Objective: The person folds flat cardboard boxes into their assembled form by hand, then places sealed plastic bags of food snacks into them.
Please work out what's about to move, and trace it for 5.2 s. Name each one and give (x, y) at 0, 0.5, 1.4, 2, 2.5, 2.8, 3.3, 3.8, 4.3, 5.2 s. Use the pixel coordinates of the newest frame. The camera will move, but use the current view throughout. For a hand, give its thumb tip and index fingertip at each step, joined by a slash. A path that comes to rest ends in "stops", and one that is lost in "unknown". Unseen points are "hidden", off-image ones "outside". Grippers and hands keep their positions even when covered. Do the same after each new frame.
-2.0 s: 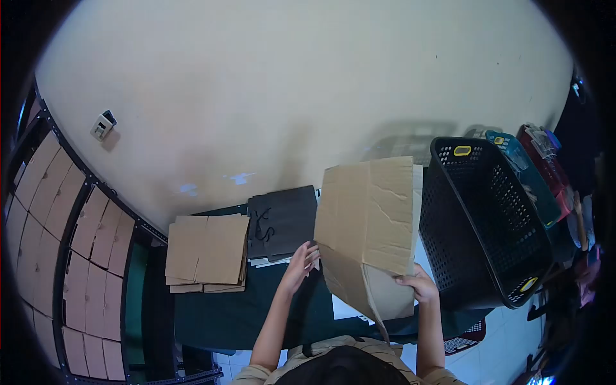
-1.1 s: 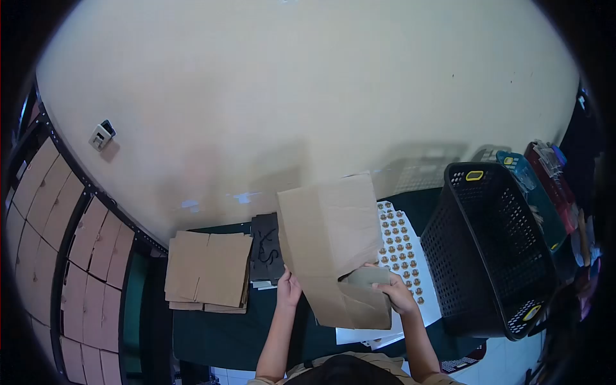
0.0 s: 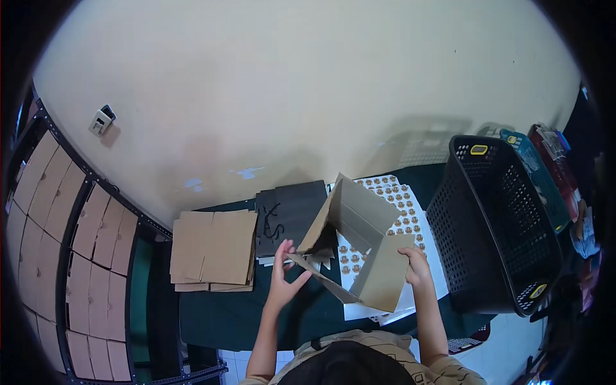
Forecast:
brown cardboard box: (354, 245) (368, 255) (369, 260) (363, 259) (348, 255) (331, 267) (319, 272) (327, 262) (322, 259) (325, 264)
left hand: (308, 270)/(284, 241) (319, 300)/(315, 295) (350, 267)/(333, 241) (364, 273)/(336, 238) (287, 261)/(290, 244) (266, 268)/(266, 249) (258, 277)/(255, 259) (289, 277)/(283, 259) (293, 282)/(284, 262) (329, 307)/(291, 276)
right hand: (400, 249)/(396, 241) (422, 236)/(416, 227) (410, 270)/(409, 251) (387, 258)/(396, 245) (382, 271)/(388, 249) (366, 286)/(369, 258) (371, 290)/(359, 277) (356, 276)/(369, 260) (352, 274)/(359, 256) (353, 274)/(357, 252)

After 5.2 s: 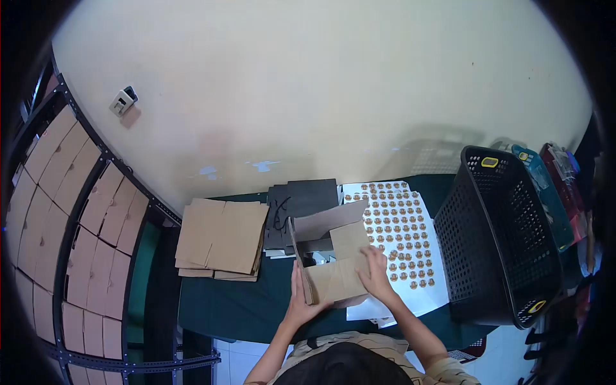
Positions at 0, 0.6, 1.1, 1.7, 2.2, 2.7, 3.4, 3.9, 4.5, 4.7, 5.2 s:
brown cardboard box: (332, 258) (329, 262) (329, 256) (326, 264) (328, 265) (338, 263) (350, 259) (355, 267) stops
left hand: (332, 301)/(298, 266) (317, 294)/(295, 269) (321, 302)/(314, 273) (325, 270)/(313, 270) (331, 261)/(332, 249) (337, 262)/(337, 256) (344, 273)/(342, 261) (342, 274)/(336, 258) (344, 278)/(340, 263) (345, 277)/(341, 262) (350, 271)/(345, 260)
right hand: (358, 271)/(364, 250) (327, 241)/(326, 225) (324, 269)/(321, 230) (353, 247)/(355, 238) (347, 256)/(360, 231) (341, 252)/(346, 228) (354, 255)/(360, 241) (357, 254)/(359, 239) (357, 263)/(357, 247) (358, 261)/(358, 248) (365, 258)/(362, 246)

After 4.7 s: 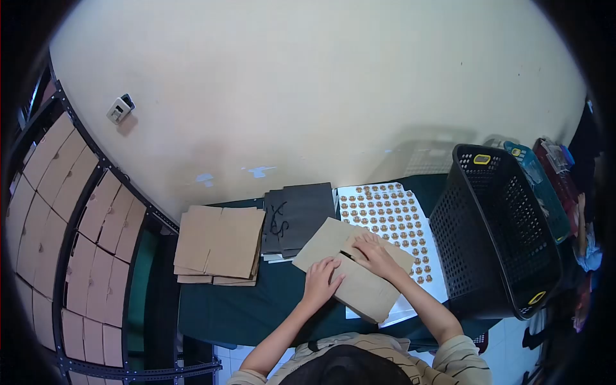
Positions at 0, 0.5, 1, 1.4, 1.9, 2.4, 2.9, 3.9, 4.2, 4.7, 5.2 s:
brown cardboard box: (354, 269) (356, 267) (353, 261) (354, 267) (355, 269) (365, 270) (372, 270) (366, 271) (360, 221) (349, 258) (348, 262)
left hand: (343, 277)/(338, 262) (347, 271)/(342, 260) (324, 240)/(319, 220) (319, 247)/(320, 225) (314, 253)/(327, 248) (346, 258)/(337, 241) (363, 281)/(353, 255) (332, 264)/(325, 257) (314, 257)/(312, 241) (304, 276)/(309, 276) (332, 271)/(319, 256)
right hand: (355, 261)/(355, 248) (362, 258)/(358, 246) (359, 256)/(350, 244) (356, 257)/(349, 249) (358, 256)/(352, 246) (359, 255)/(355, 244) (361, 259)/(356, 246) (386, 259)/(391, 252) (415, 248)/(405, 235) (391, 267)/(383, 264) (360, 267)/(371, 245)

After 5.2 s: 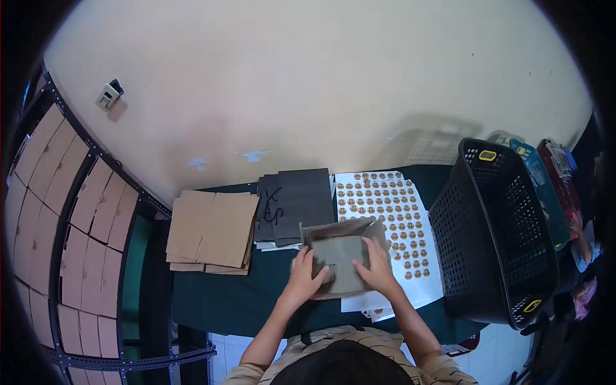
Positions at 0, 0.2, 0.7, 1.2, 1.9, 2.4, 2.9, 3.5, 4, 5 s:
brown cardboard box: (343, 258) (337, 263) (337, 265) (334, 262) (335, 268) stops
left hand: (326, 267)/(312, 250) (306, 275)/(285, 259) (306, 269)/(304, 252) (338, 297)/(339, 275) (341, 310)/(341, 299) (330, 284)/(328, 264) (331, 288)/(327, 263) (332, 288)/(329, 262) (303, 259)/(295, 240) (304, 284)/(286, 268)
right hand: (355, 263)/(367, 240) (369, 264)/(387, 243) (369, 267)/(367, 263) (349, 247)/(350, 228) (345, 236)/(342, 232) (333, 285)/(340, 267) (338, 284)/(342, 259) (339, 277)/(340, 270) (328, 287)/(337, 285) (334, 285)/(340, 276)

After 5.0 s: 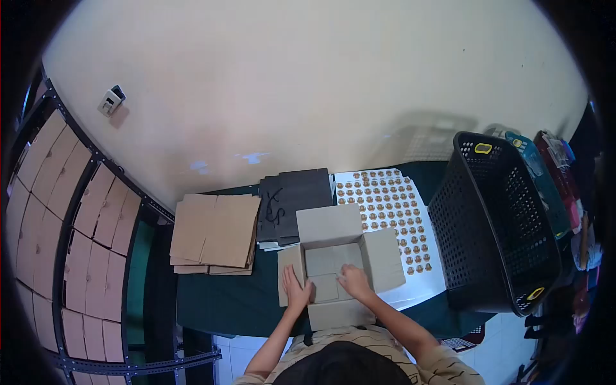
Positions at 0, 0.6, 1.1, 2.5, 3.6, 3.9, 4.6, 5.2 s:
brown cardboard box: (336, 267) (310, 276) (303, 278) (310, 272) stops
black plastic basket with yellow handles: (497, 224) (497, 224) (497, 224) (486, 288) (485, 369) (489, 347) (482, 316) (482, 321)
left hand: (308, 281)/(290, 266) (275, 294)/(271, 281) (264, 305)/(249, 293) (454, 273)/(453, 253) (478, 329)/(476, 315) (470, 362)/(460, 349) (449, 326)/(442, 317) (458, 349)/(456, 339)
right hand: (338, 281)/(343, 272) (343, 285)/(348, 268) (379, 294)/(387, 293) (506, 384)/(516, 369) outside (483, 382)/(490, 378) (469, 332)/(476, 336) (466, 347)/(462, 347)

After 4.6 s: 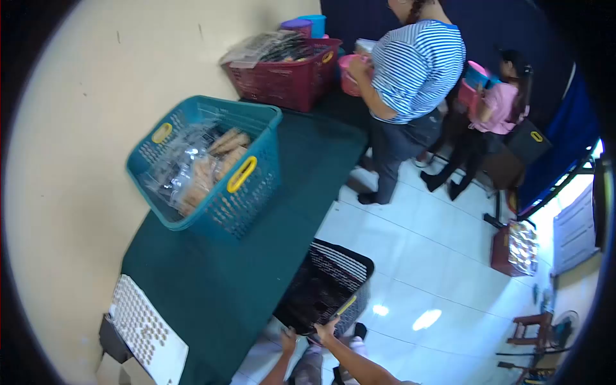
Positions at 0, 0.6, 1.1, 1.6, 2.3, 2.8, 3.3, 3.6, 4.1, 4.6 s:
teal plastic basket of snack bags: (207, 166) (207, 166) (207, 166) (189, 174) (173, 191) (133, 242) (128, 244) (120, 255) (127, 261) (117, 276)
left hand: (295, 330)/(283, 326) (329, 342)/(318, 334) (216, 297)/(204, 286) (163, 217)/(154, 206) (140, 266)/(130, 244) (132, 340)/(118, 322) (121, 333)/(110, 316) (121, 358)/(120, 347) outside unknown
right hand: (316, 324)/(338, 314) (345, 326)/(343, 328) (382, 279)/(378, 276) (329, 291)/(324, 286) (255, 156)/(265, 159) (212, 220)/(215, 212) (221, 226)/(226, 214) (216, 224)/(223, 220) (196, 227)/(201, 189) (133, 323)/(136, 300)

